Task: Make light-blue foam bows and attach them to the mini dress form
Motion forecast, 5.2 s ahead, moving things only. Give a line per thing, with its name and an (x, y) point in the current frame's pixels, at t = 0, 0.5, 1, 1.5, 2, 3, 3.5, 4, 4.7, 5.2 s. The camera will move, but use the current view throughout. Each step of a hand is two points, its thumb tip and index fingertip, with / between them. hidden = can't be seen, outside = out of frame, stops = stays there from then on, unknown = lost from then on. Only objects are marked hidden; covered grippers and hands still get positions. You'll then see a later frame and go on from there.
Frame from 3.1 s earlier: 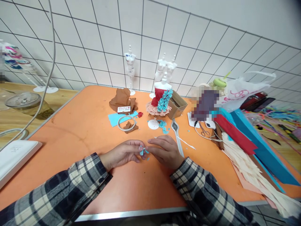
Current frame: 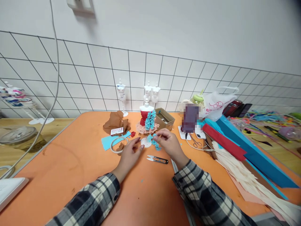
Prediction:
light-blue foam bow: hidden hidden hidden hidden hidden (159, 147) (159, 146) (144, 152) (146, 155) (142, 164)
left hand: (143, 145)/(141, 138) (149, 138)/(148, 134) (147, 139)/(148, 139) (146, 140)/(148, 141) (146, 140)/(148, 140) (146, 139)/(145, 138) (139, 151)/(139, 153) (146, 155)/(146, 153) (122, 142)/(124, 138) (131, 150)/(130, 152)
right hand: (153, 138)/(154, 137) (152, 132)/(152, 132) (152, 133)/(154, 133) (153, 133)/(160, 132) (155, 133)/(158, 135) (161, 145)/(159, 144) (161, 146)/(160, 146) (148, 154)/(146, 154) (149, 156)/(148, 156) (155, 154)/(152, 151)

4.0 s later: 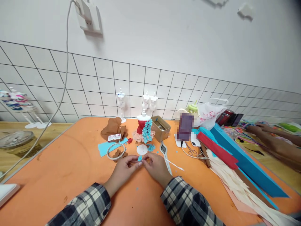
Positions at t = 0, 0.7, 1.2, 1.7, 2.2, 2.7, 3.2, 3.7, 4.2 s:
light-blue foam bow: (140, 159) (142, 162) (137, 172) stops
thin white tape strip: (175, 165) (175, 165) (175, 165) (175, 165) (175, 163) (170, 161) (170, 162) (165, 157) (165, 156)
left hand: (141, 162)/(142, 160) (119, 148)/(121, 145) (127, 156)/(126, 158) (137, 165)/(137, 168) (156, 183)/(156, 183) (165, 172)/(170, 163) (169, 164)/(170, 166) (162, 157)/(166, 160) (161, 157)/(165, 154)
right hand: (144, 161)/(142, 160) (145, 163)/(143, 163) (150, 161)/(148, 158) (185, 163)/(185, 170) (183, 167)/(182, 169) (173, 163)/(174, 166) (173, 164)/(173, 167) (167, 161)/(166, 162) (167, 158)/(176, 142)

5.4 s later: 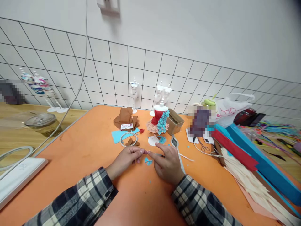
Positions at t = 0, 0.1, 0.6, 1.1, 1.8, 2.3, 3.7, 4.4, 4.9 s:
left hand: (145, 150)/(147, 155) (146, 151)/(148, 155) (148, 152)/(148, 154) (148, 151)/(147, 155) (148, 151)/(148, 146) (151, 155)/(149, 158) (150, 152)/(149, 152) (149, 161)/(152, 162) (152, 155)/(152, 157)
right hand: (157, 159)/(149, 152) (157, 159)/(148, 152) (158, 158)/(148, 152) (156, 157)/(147, 151) (153, 158)/(151, 151) (153, 160)/(151, 156) (156, 161)/(149, 149) (155, 161)/(151, 160) (155, 157)/(149, 155)

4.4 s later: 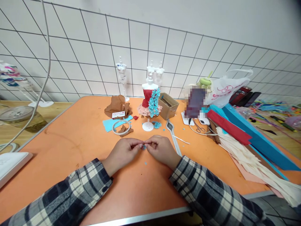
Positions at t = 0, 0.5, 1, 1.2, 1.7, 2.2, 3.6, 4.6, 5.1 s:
left hand: (142, 146)/(145, 147) (143, 139)/(145, 141) (144, 141)/(143, 143) (143, 141)/(143, 143) (143, 139)/(146, 140) (142, 144)/(143, 146) (139, 139)/(141, 142) (145, 143)/(145, 150) (139, 140)/(140, 140)
right hand: (148, 145)/(144, 145) (147, 141)/(141, 140) (147, 145)/(140, 142) (146, 148)/(140, 142) (147, 144)/(141, 139) (147, 147)/(141, 144) (148, 146)/(140, 140) (147, 143)/(149, 125) (175, 101)/(177, 94)

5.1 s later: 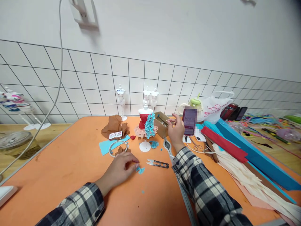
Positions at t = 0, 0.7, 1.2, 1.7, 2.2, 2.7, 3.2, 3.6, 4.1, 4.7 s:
light-blue foam bow: (140, 169) (140, 169) (140, 169) (137, 161) (136, 157) (139, 167) (138, 163) (135, 162) (133, 163) (134, 165)
left hand: (138, 164)/(139, 164) (138, 166)/(138, 166) (138, 167)/(138, 169) (136, 160)/(133, 162) (134, 156)/(133, 158) (139, 161)/(140, 158) (141, 163)/(139, 166) (139, 161)/(140, 163) stops
right hand: (171, 121)/(172, 115) (169, 123)/(169, 114) (171, 122)/(170, 115) (172, 121)/(174, 109) (146, 163)/(151, 143) (144, 162)/(152, 144) (145, 162)/(147, 149) (145, 167)/(138, 158) (145, 167)/(139, 159) (148, 168)/(138, 161)

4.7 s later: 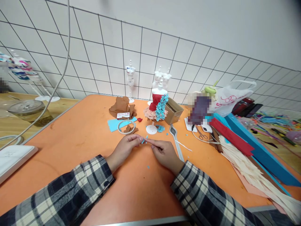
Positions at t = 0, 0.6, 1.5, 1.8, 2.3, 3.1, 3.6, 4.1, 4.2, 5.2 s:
light-blue foam bow: (143, 141) (146, 145) (148, 147) (148, 147) (149, 144) (147, 142) (149, 148) (148, 142) (153, 135) (159, 120)
left hand: (144, 139)/(145, 142) (146, 143)/(146, 146) (146, 147)/(149, 147) (146, 142)/(149, 140) (147, 143)/(146, 145) (152, 146)/(149, 150) (152, 149)/(151, 154) (149, 144)/(150, 150) (150, 144)/(151, 140) (156, 122)/(156, 125)
right hand: (153, 147)/(145, 140) (154, 147)/(145, 145) (153, 146)/(149, 146) (153, 146)/(150, 145) (151, 143)/(150, 142) (150, 142)/(151, 144) (150, 144)/(150, 144) (151, 142)/(152, 142) (156, 136)/(156, 136) (163, 122)/(169, 117)

